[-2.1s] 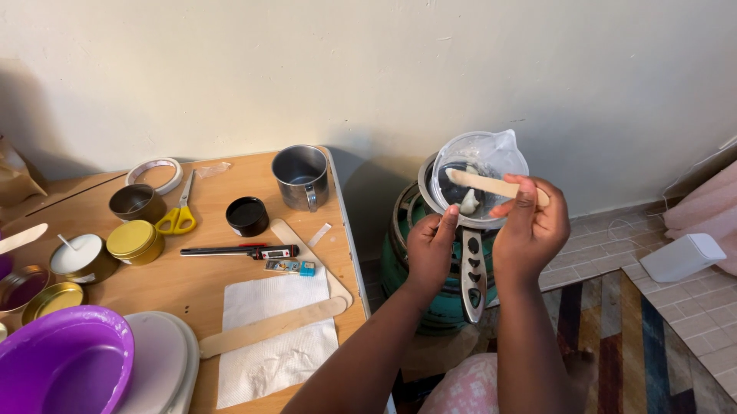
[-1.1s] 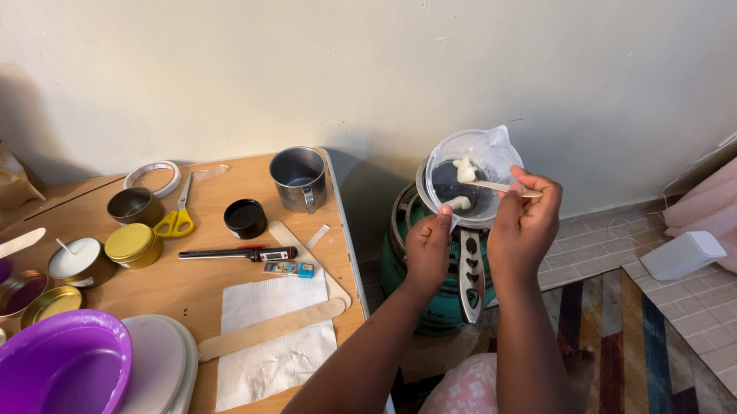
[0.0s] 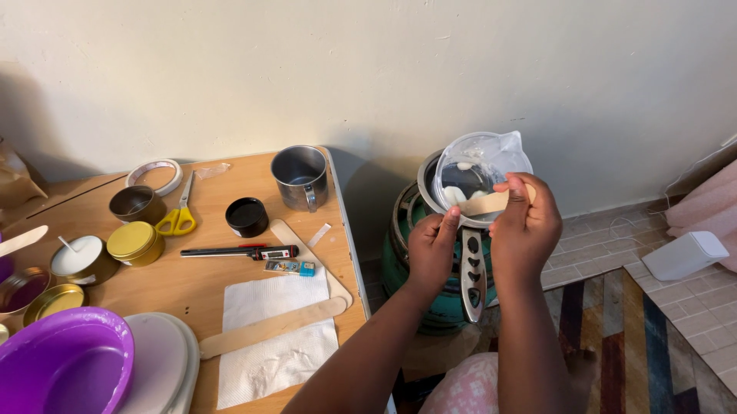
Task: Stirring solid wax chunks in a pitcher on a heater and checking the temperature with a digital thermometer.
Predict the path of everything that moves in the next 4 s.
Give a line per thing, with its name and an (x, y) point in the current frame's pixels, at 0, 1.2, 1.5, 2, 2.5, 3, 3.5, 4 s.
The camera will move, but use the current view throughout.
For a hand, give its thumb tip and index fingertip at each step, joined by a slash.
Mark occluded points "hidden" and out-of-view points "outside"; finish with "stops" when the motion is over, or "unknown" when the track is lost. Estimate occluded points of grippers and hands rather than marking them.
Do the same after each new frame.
wooden stirring stick: (493, 202) (516, 184) (500, 202) (488, 203) (506, 184) (484, 183) (485, 197) (494, 192)
right hand: (520, 180)/(508, 179) (551, 188)/(550, 180) (546, 185)/(529, 180) (513, 179)/(500, 184) (534, 185)/(513, 180) (499, 185)/(490, 179) (515, 187)/(503, 177) (516, 182)/(503, 181)

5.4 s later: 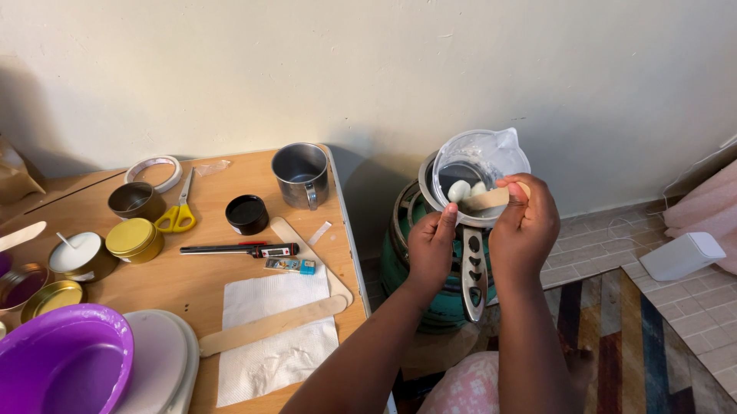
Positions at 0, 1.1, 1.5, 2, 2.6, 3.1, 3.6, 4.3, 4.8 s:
wooden stirring stick: (492, 199) (491, 193) (507, 185) (503, 192) (492, 191) (512, 180) (479, 192) (512, 190) (494, 192)
left hand: (451, 205)/(450, 242) (435, 202)/(444, 216) (435, 204)/(444, 218) stops
right hand: (519, 179)/(506, 180) (522, 183)/(506, 183) (542, 189)/(528, 181) (538, 184)/(529, 178) (536, 195)/(529, 185) (549, 192)/(543, 180) (514, 183)/(502, 176) (547, 185)/(535, 176) (523, 180)/(510, 182)

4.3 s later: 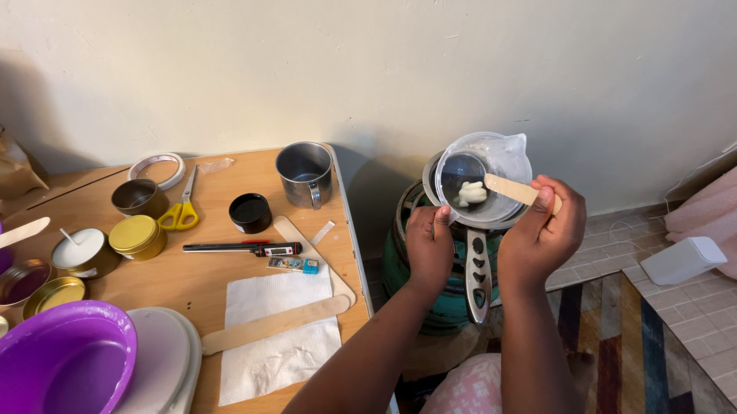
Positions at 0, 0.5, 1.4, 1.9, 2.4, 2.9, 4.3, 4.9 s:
wooden stirring stick: (518, 192) (500, 194) (503, 180) (497, 195) (488, 204) (502, 185) (494, 189) (490, 177)
right hand: (554, 188)/(541, 179) (529, 182)/(515, 184) (520, 183)/(511, 183) (539, 187)/(518, 187) (521, 185)/(511, 189) (531, 185)/(520, 184) (506, 183)/(504, 185) (502, 188)/(499, 189)

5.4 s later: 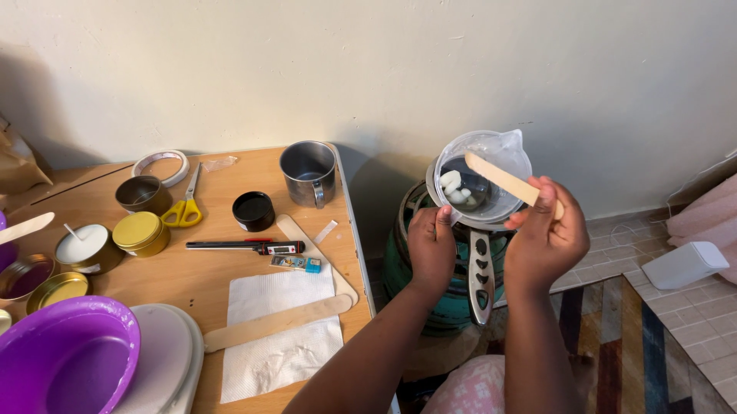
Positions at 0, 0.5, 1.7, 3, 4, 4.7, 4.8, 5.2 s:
wooden stirring stick: (511, 184) (486, 196) (505, 183) (515, 191) (493, 203) (448, 209) (449, 201) (449, 201)
left hand: (442, 207)/(450, 227) (443, 207)/(453, 225) (449, 209)/(457, 228) (445, 208)/(453, 229) (445, 208)/(452, 228) (437, 212)/(445, 225) (433, 209)/(445, 221) (427, 202)/(440, 230)
right hand: (549, 192)/(543, 182) (515, 189)/(507, 179) (518, 190)/(517, 188) (532, 197)/(536, 185) (528, 188)/(516, 190) (418, 220)/(435, 193) (377, 213)/(377, 206) (294, 251)/(299, 248)

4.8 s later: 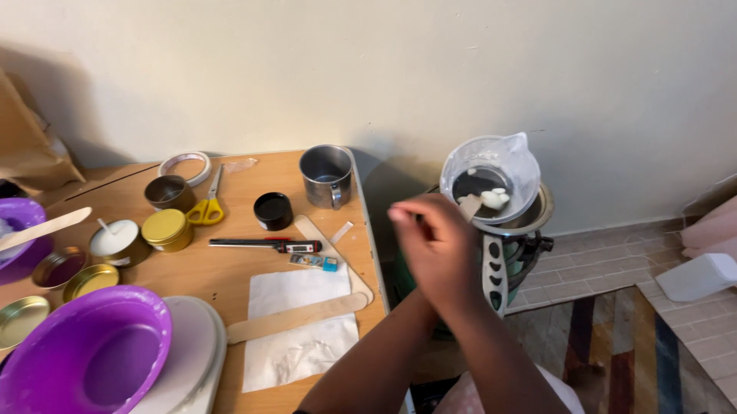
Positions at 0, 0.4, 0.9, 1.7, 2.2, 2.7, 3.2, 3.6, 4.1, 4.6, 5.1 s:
clear plastic pitcher: (489, 179) (483, 172) (485, 176) (478, 173) (483, 173) (482, 169) stops
digital probe thermometer: (297, 246) (293, 243) (305, 230) (709, 202) (565, 208) (577, 194) (554, 211) (548, 209) (549, 211) stops
left hand: (444, 210)/(456, 222) (438, 204)/(451, 231) (443, 205)/(453, 226) (437, 206)/(443, 230) (450, 207)/(453, 215) (452, 211)/(452, 214) (454, 210)/(453, 208) (458, 209)/(457, 215) stops
right hand: (394, 211)/(394, 205) (309, 248)/(314, 246) (315, 234)/(326, 228) outside (583, 201)/(613, 195) (589, 185)/(623, 178) (567, 203)/(596, 197) (560, 200)/(588, 193) (561, 201)/(587, 195) (566, 204)/(589, 199) (564, 206)/(589, 202)

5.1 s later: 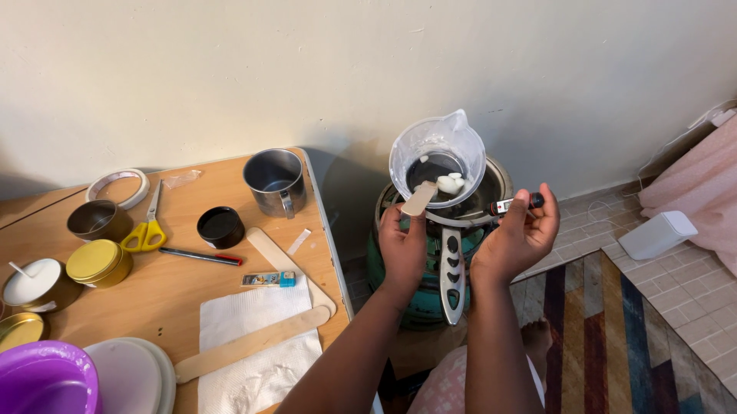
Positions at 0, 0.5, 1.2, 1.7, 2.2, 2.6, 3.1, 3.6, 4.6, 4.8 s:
digital probe thermometer: (507, 206) (522, 209) (517, 206) (516, 209) (517, 211) stops
right hand: (522, 195)/(546, 188) (541, 201)/(564, 196) (536, 207)/(558, 196) (541, 209)/(555, 197) (540, 212)/(552, 198) (540, 212)/(552, 200) (540, 212)/(551, 203) (540, 214)/(550, 203) (547, 219)/(557, 208) (546, 218)/(556, 207)

